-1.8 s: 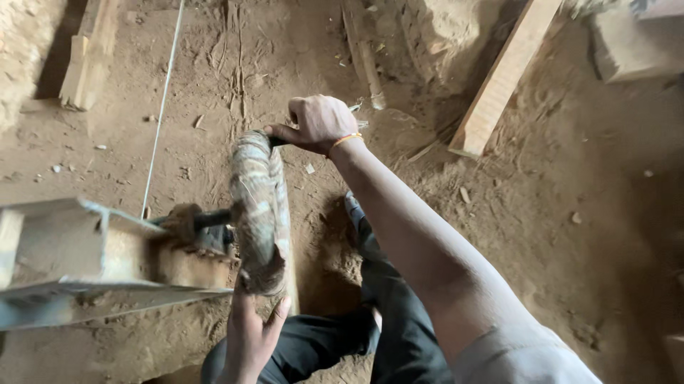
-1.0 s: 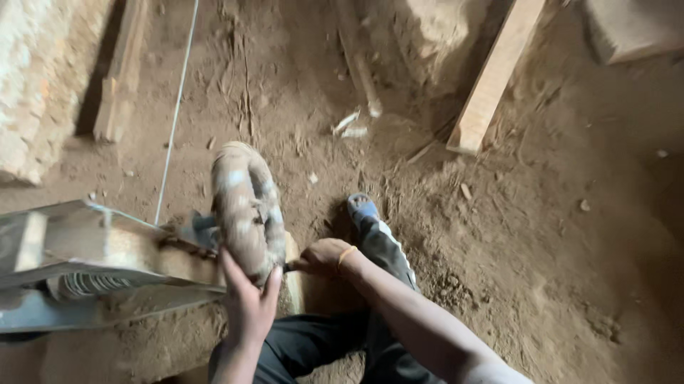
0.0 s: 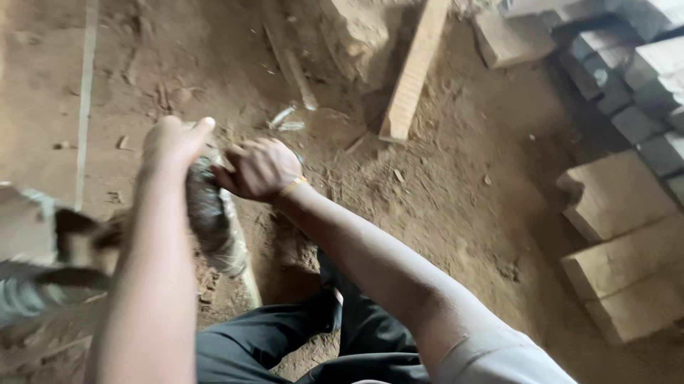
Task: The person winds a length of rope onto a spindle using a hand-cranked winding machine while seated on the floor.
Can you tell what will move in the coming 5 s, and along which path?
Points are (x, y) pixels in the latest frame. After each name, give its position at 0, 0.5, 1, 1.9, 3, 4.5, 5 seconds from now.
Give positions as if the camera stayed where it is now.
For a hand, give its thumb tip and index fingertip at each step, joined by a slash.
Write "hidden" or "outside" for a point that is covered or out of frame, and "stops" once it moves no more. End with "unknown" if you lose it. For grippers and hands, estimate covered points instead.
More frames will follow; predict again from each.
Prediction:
cloth-wrapped crank wheel with handle: (214, 205) (207, 226) (202, 214) (216, 205) (177, 221) (212, 201) (188, 215)
left hand: (209, 129)/(186, 134) (239, 282)/(189, 259) (248, 258)/(181, 237) (218, 155)/(183, 140) (233, 282)/(158, 257) (204, 126)/(186, 127) (225, 283)/(170, 262)
right hand: (214, 166)/(238, 164) (215, 161)/(238, 160) (246, 264)/(264, 274) (251, 179)/(266, 180) (232, 212)/(241, 211) (223, 145)/(250, 148) (194, 117)/(226, 125)

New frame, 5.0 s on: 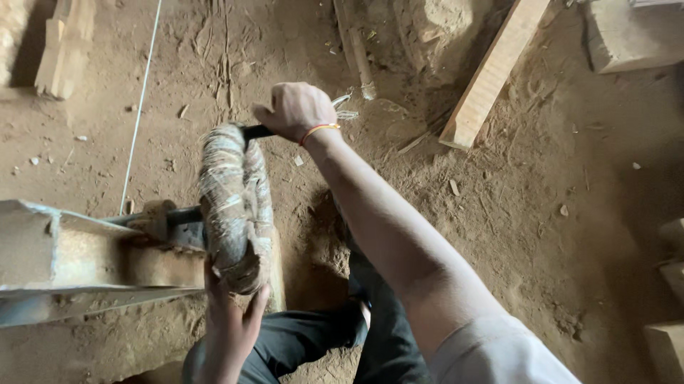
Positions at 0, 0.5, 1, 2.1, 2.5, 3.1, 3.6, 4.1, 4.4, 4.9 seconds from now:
cloth-wrapped crank wheel with handle: (236, 208) (221, 220) (201, 235) (241, 214) (250, 207) (249, 218) (236, 217) (231, 206) (247, 205) (249, 206)
left hand: (261, 284)/(214, 253) (232, 262)/(182, 231) (204, 163)/(187, 164) (244, 182)/(211, 131) (256, 142)/(240, 131) (262, 312)/(201, 281) (265, 320)/(197, 284) (254, 196)/(198, 158) (255, 156)/(220, 117) (234, 198)/(209, 164)
right hand: (256, 107)/(287, 118) (245, 125)/(272, 129) (244, 201)/(274, 204) (272, 222)/(296, 222) (263, 163)/(295, 172) (263, 139)/(290, 141) (283, 233)/(301, 255) (283, 245)/(301, 239) (259, 199)/(288, 202) (259, 120)/(288, 126)

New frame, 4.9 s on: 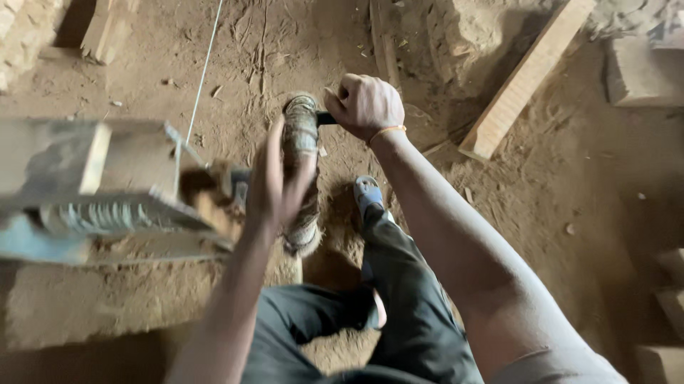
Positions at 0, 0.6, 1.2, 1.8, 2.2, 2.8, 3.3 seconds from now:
cloth-wrapped crank wheel with handle: (301, 173) (282, 187) (303, 167) (302, 171) (278, 207) (285, 168) (299, 175)
left hand: (306, 156)/(285, 125) (312, 272)/(266, 227) (321, 159)/(279, 119) (312, 95)/(294, 99) (291, 288)/(252, 245) (314, 180)/(268, 142) (313, 101)/(295, 101)
right hand: (326, 96)/(349, 106) (315, 219)/(321, 214) (335, 199)/(351, 203) (331, 109)/(355, 121) (304, 168)/(327, 175) (319, 225)/(336, 219) (325, 134)/(346, 140)

